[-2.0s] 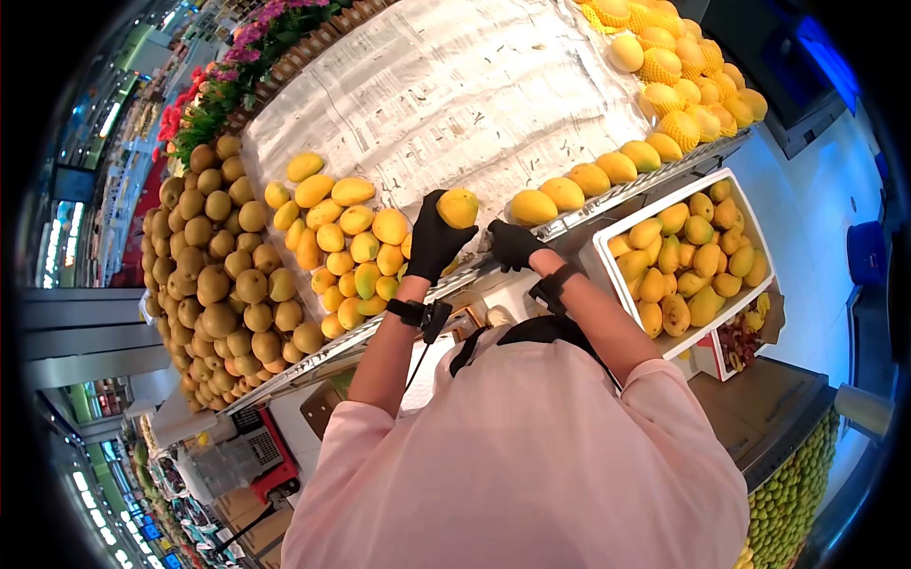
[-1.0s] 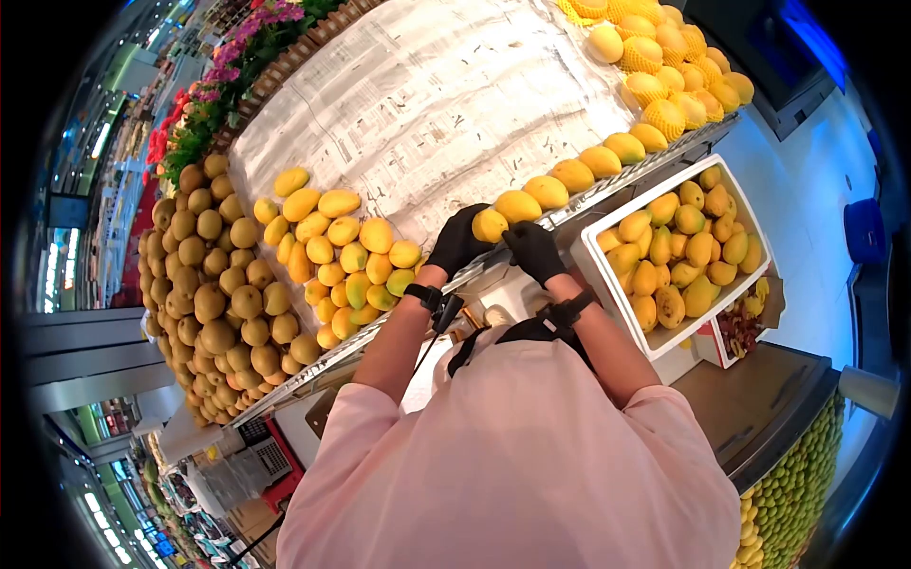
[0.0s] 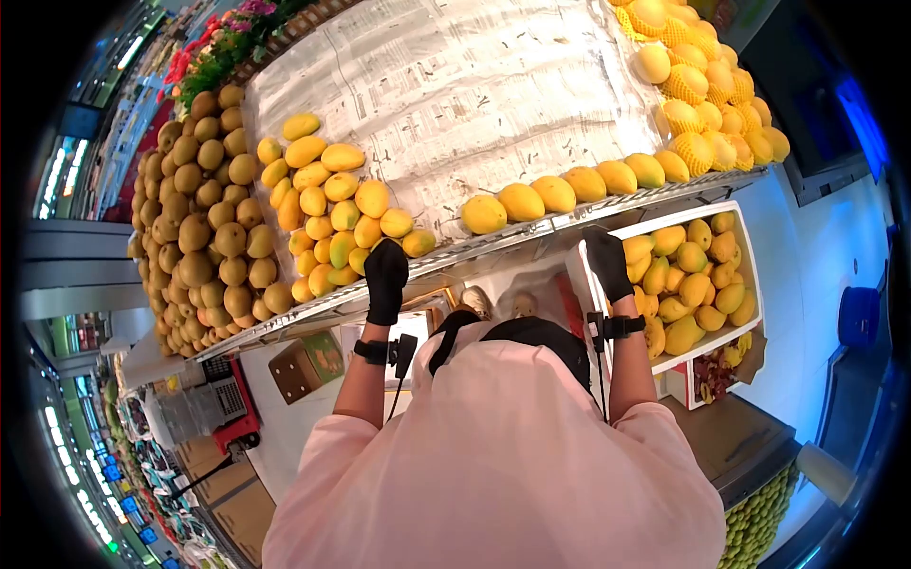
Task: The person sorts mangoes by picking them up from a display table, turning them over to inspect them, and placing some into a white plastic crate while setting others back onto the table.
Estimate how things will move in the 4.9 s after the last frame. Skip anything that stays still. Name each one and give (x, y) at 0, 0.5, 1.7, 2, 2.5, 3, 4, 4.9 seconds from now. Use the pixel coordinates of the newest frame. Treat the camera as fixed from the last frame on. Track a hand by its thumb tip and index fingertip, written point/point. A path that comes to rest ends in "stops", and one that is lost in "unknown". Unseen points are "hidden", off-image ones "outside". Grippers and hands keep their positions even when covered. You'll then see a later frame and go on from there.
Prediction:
orange-yellow mango: (372, 198) (372, 198) (372, 198) (372, 198) (372, 198) (373, 197) (395, 176) (355, 204)
left hand: (400, 248)/(398, 263) (379, 286)/(382, 298) (324, 252)/(334, 266) (301, 252)/(315, 262) (293, 265)/(306, 274) (289, 278)/(305, 287) (295, 261)/(307, 265) (323, 232)/(328, 204)
right hand: (585, 231)/(586, 248) (588, 218)/(593, 232) (533, 218)/(542, 236) (513, 214)/(517, 232) (418, 221)/(424, 212) (362, 212)/(382, 183) (381, 179)/(397, 177) (345, 214)/(352, 185)

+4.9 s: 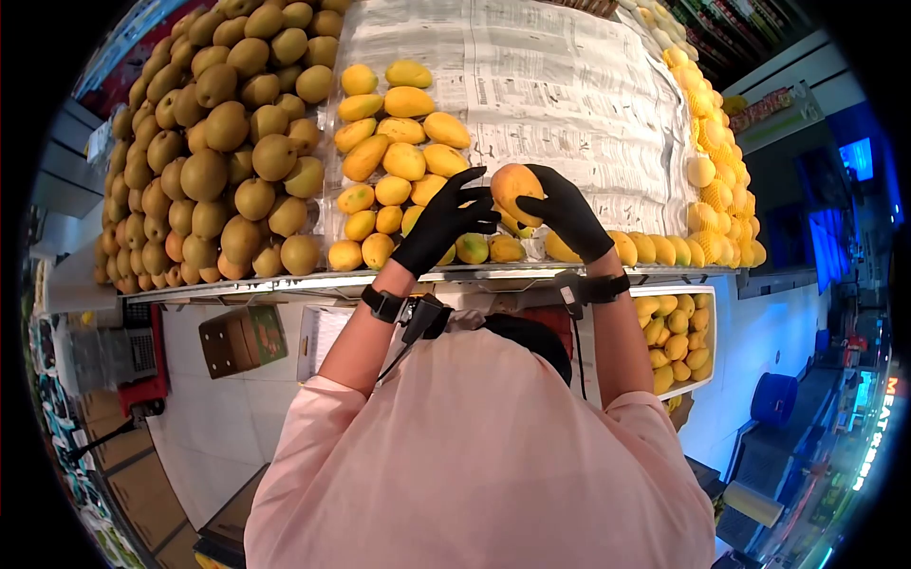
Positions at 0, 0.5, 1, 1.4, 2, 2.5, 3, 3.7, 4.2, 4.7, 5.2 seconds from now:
orange-yellow mango: (517, 192) (514, 194) (507, 194) (515, 190) (562, 241) (680, 248) (711, 226) (693, 229) stops
left hand: (489, 205)/(486, 177) (509, 222)/(495, 169) (518, 217)/(511, 188) (534, 226)/(527, 201) (553, 265)/(548, 218) (610, 258)/(617, 220) (604, 231)/(602, 204) (596, 219)/(592, 195) (586, 215)/(582, 191) (552, 188)/(555, 199) (472, 177)/(479, 208)
right hand: (523, 199)/(521, 172) (526, 224)/(539, 176) (536, 212)/(539, 183) (537, 197)/(535, 183) (584, 239)/(571, 229) (676, 255)/(676, 239) (703, 224)/(711, 226) (685, 224)/(694, 230) (694, 228)/(697, 236) (714, 232)/(710, 239) (631, 215)/(626, 214)

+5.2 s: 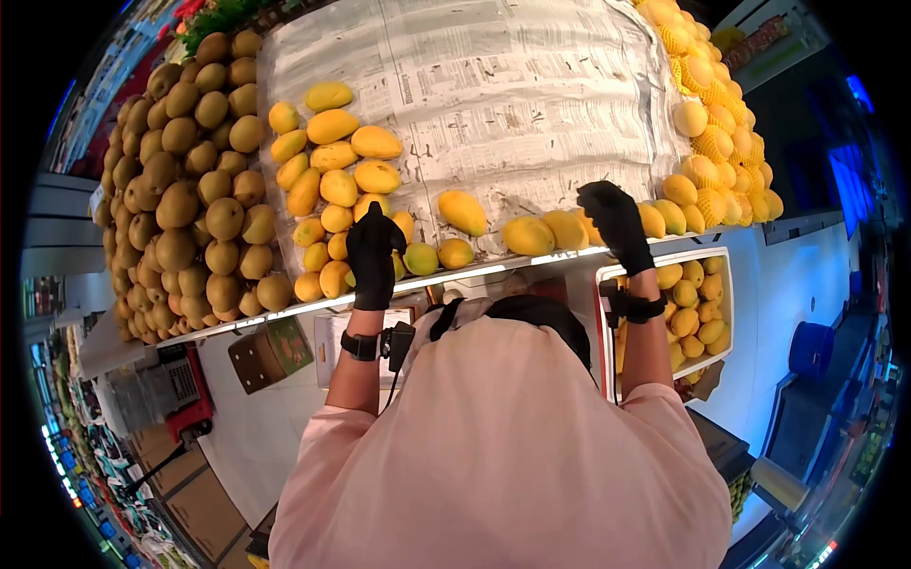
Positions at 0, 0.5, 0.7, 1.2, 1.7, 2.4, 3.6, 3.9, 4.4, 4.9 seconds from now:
yellow mango with green tip: (461, 212) (457, 209) (454, 206) (454, 204) (416, 218) (426, 200) (468, 236) (508, 248) (669, 225) (657, 187)
left hand: (373, 208)/(388, 237) (350, 248)/(366, 273) (335, 261)/(349, 286) (339, 258)/(356, 278) (424, 243)/(409, 196) (400, 208)/(427, 202) (448, 254)/(457, 232) (489, 260)/(495, 240) (507, 225)/(511, 202) (505, 219)/(509, 198)
right hand: (584, 197)/(581, 195) (461, 222)/(481, 208) (451, 227)/(474, 206) (453, 220)/(472, 209) (422, 244)/(428, 192) (450, 219)/(454, 190) (489, 257)/(491, 213) (519, 264)/(516, 228) (682, 231)/(676, 217) (656, 179)/(659, 191)

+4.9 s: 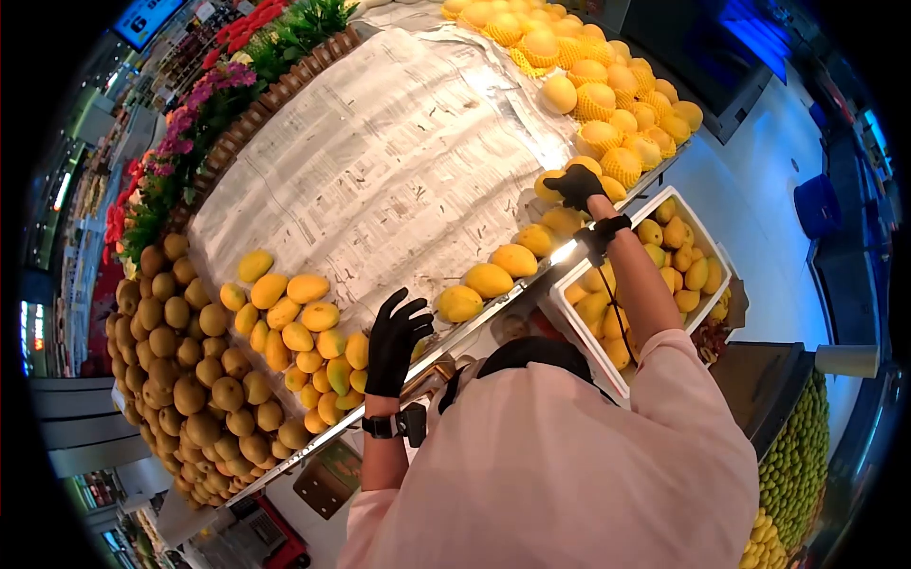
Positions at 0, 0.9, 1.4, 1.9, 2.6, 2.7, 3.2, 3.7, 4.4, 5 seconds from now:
yellow mango with dark spots: (419, 347) (419, 347) (419, 347) (419, 347) (411, 345) (413, 343) (411, 331) (391, 310) (368, 350) (363, 363)
left hand: (407, 315)/(408, 293) (384, 317)/(390, 298) (335, 325)/(346, 345) (314, 350)/(327, 371) (302, 398)/(317, 417) (303, 403)/(318, 422) (302, 407)/(318, 424) (333, 383)/(345, 380) (349, 393)/(336, 353) (365, 395)/(327, 363)
right hand: (546, 181)/(558, 188) (572, 179)/(581, 177) (607, 213)/(603, 232) (578, 279)/(572, 294) (409, 366)/(400, 341) (408, 366)/(395, 340) (402, 353)/(398, 326) (389, 330)/(383, 313) (376, 379)/(348, 340) (372, 397)/(343, 353)

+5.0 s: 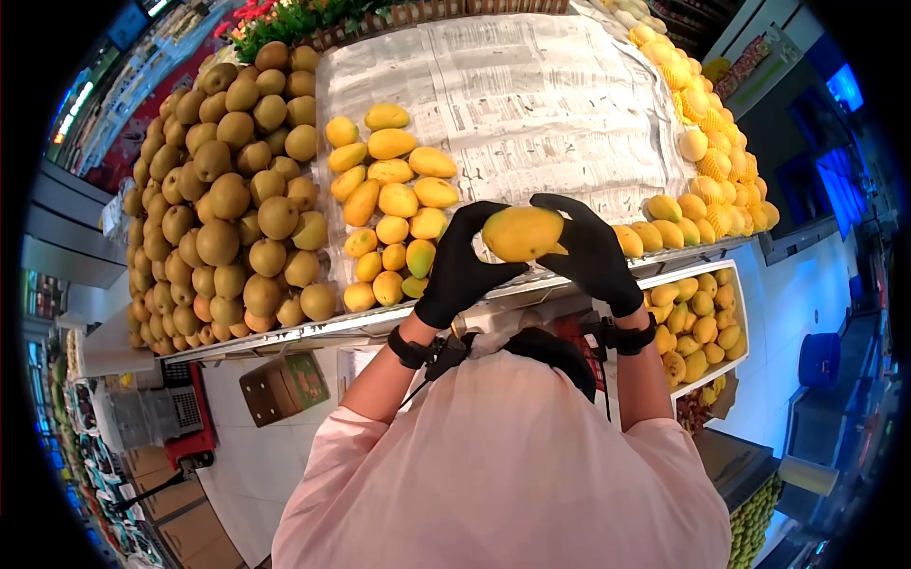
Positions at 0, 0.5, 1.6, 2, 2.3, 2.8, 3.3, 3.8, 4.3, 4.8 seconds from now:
yellow mango with dark spots: (522, 233) (541, 249) (643, 205) stops
left hand: (522, 259)/(501, 208) (524, 247)/(538, 246) (505, 201)/(536, 211) (497, 203)/(526, 212) (492, 200)/(512, 214) (484, 218)/(483, 237) (382, 257)/(384, 255) (357, 288)/(363, 277) (339, 299)/(345, 294) (327, 324)/(331, 314)
right hand: (540, 260)/(542, 202) (550, 266)/(546, 225) (640, 197)/(649, 212) (644, 200)/(657, 210) (684, 202)/(684, 218) (672, 246)/(668, 251) (550, 242)/(548, 238) (499, 227)/(499, 218) (427, 178)/(439, 154) (419, 170)/(438, 148)

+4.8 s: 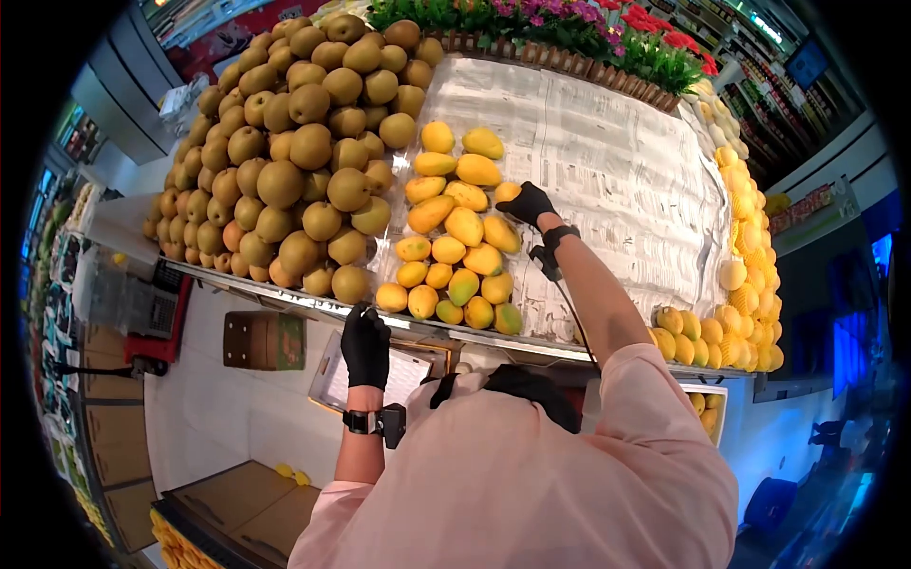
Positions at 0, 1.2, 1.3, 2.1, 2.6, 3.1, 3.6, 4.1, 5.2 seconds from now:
oblong yellow mango: (508, 193) (630, 307) (629, 309) (665, 343) (663, 360) (661, 366) (658, 371) (649, 405) (684, 344)
left hand: (357, 311)/(365, 304) (560, 306)/(566, 311) (571, 310)/(577, 312) (660, 348)/(649, 337) (657, 375)/(658, 350) (666, 389)/(667, 367) (669, 411)/(678, 381) (659, 406)/(656, 390) (583, 344)/(592, 363)
right hand: (495, 207)/(518, 193) (631, 323)/(639, 299) (631, 325)/(640, 301) (671, 374)/(672, 343) (669, 389)/(666, 360) (673, 405)/(683, 385) (670, 418)/(665, 410) (658, 431)/(682, 394) (692, 347)/(686, 339)

